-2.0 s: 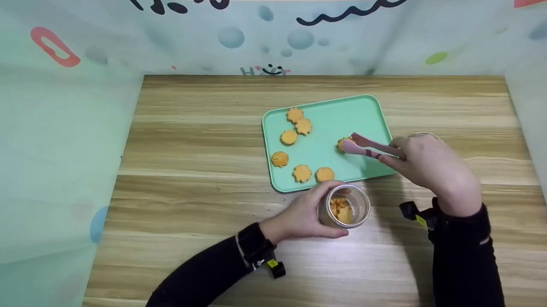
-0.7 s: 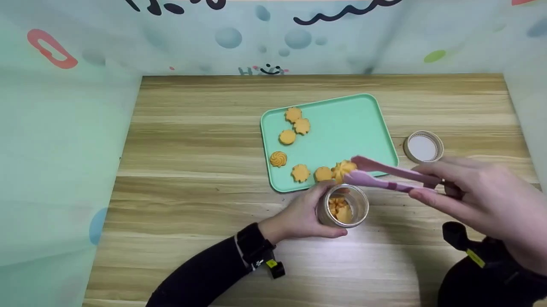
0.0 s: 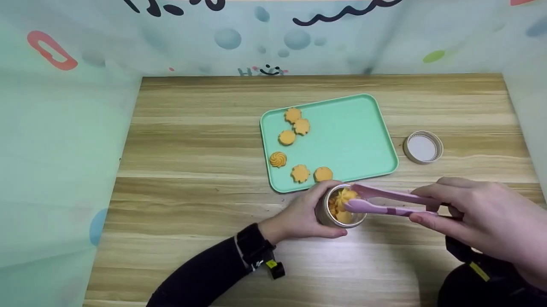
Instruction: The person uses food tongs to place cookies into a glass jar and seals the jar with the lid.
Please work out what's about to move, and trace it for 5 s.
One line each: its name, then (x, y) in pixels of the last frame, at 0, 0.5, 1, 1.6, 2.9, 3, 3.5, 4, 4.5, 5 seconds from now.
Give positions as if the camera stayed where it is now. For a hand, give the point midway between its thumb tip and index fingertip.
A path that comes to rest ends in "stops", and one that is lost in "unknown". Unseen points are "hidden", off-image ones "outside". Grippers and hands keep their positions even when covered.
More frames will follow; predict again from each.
pink food tongs: (395, 203) (391, 212) (390, 207) (391, 179) (347, 173) (348, 173) (346, 172) (344, 171) (362, 162) (384, 158)
round cookie: (323, 175) (323, 175) (323, 175) (323, 175) (323, 175) (323, 173) (322, 171) (319, 171) (333, 158) (350, 150)
right hand: (411, 204) (404, 210) (403, 207) (408, 184) (354, 173) (355, 173) (352, 171) (352, 170) (372, 163) (399, 163)

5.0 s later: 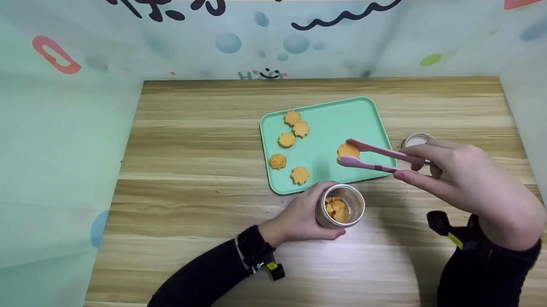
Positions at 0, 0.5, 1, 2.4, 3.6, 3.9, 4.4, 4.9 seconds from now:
pink food tongs: (382, 159) (386, 183) (384, 190) (373, 195) (334, 129) (325, 123) (320, 124) (322, 125)
glass jar: (341, 206) (340, 204) (336, 199) stops
round cookie: (348, 152) (345, 177) (343, 185) (332, 201) stops
left hand: (341, 205) (339, 201) (336, 197) stops
right hand: (396, 164) (400, 184) (400, 192) (385, 195) (343, 128) (331, 121) (326, 125) (327, 126)

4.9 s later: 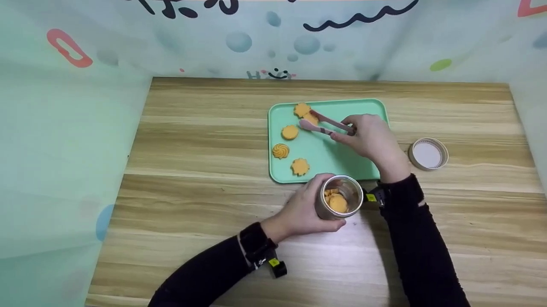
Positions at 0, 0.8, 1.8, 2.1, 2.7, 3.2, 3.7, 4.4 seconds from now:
pink food tongs: (329, 127) (343, 121) (382, 181) (380, 191) (377, 197) (376, 196) (377, 184) (336, 105)
flower-shaped cookie: (310, 120) (320, 112) (347, 173) (343, 186) (342, 194) (337, 193) hidden hidden
right hand: (334, 128) (351, 126) (396, 183) (392, 192) (389, 197) (387, 196) (386, 184) (344, 104)

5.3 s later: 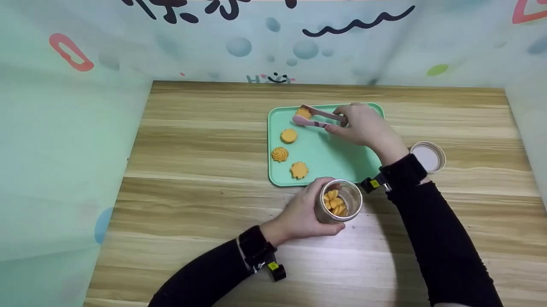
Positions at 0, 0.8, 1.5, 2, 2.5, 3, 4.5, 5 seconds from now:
pink food tongs: (321, 120) (337, 117) (381, 175) (385, 191) (382, 198) (380, 201) (379, 185) (360, 159)
flower-shaped cookie: (303, 113) (314, 108) (343, 169) (347, 187) (347, 197) (343, 200) (338, 198) (338, 197)
right hand: (329, 119) (347, 120) (395, 175) (396, 190) (393, 198) (389, 201) (392, 184) (372, 160)

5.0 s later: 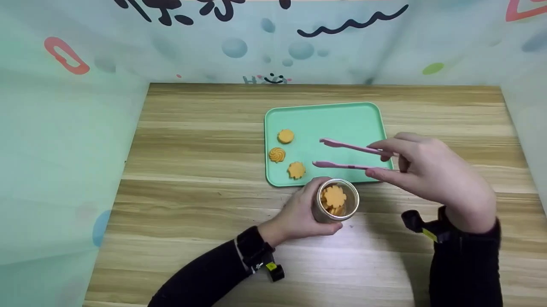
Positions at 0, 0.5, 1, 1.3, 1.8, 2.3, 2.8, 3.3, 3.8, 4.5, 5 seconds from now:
pink food tongs: (356, 159) (328, 145) (311, 139) (309, 136) (307, 137) (308, 137) (328, 136) (371, 166) (382, 189) (375, 198) (372, 199)
round scalloped cookie: (285, 136) (285, 136) (285, 136) (285, 136) (286, 135) (288, 134) (299, 134) (331, 165) (341, 187) (339, 198) (335, 197)
right hand: (367, 159) (336, 144) (319, 137) (316, 134) (314, 134) (316, 134) (338, 136) (384, 167) (397, 189) (386, 197) (382, 198)

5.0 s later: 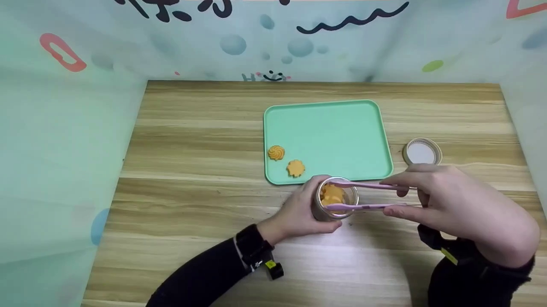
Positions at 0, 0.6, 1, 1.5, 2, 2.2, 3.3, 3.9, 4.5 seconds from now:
pink food tongs: (372, 197) (375, 192) (372, 187) (333, 157) (323, 161) (323, 161) (323, 167) (331, 156) (369, 154)
flower-shaped cookie: (295, 168) (295, 168) (295, 168) (295, 168) (295, 168) (295, 168) (297, 170) (300, 158) (326, 155)
right hand: (382, 196) (384, 194) (385, 188) (343, 156) (330, 158) (330, 159) (332, 165) (341, 154) (384, 154)

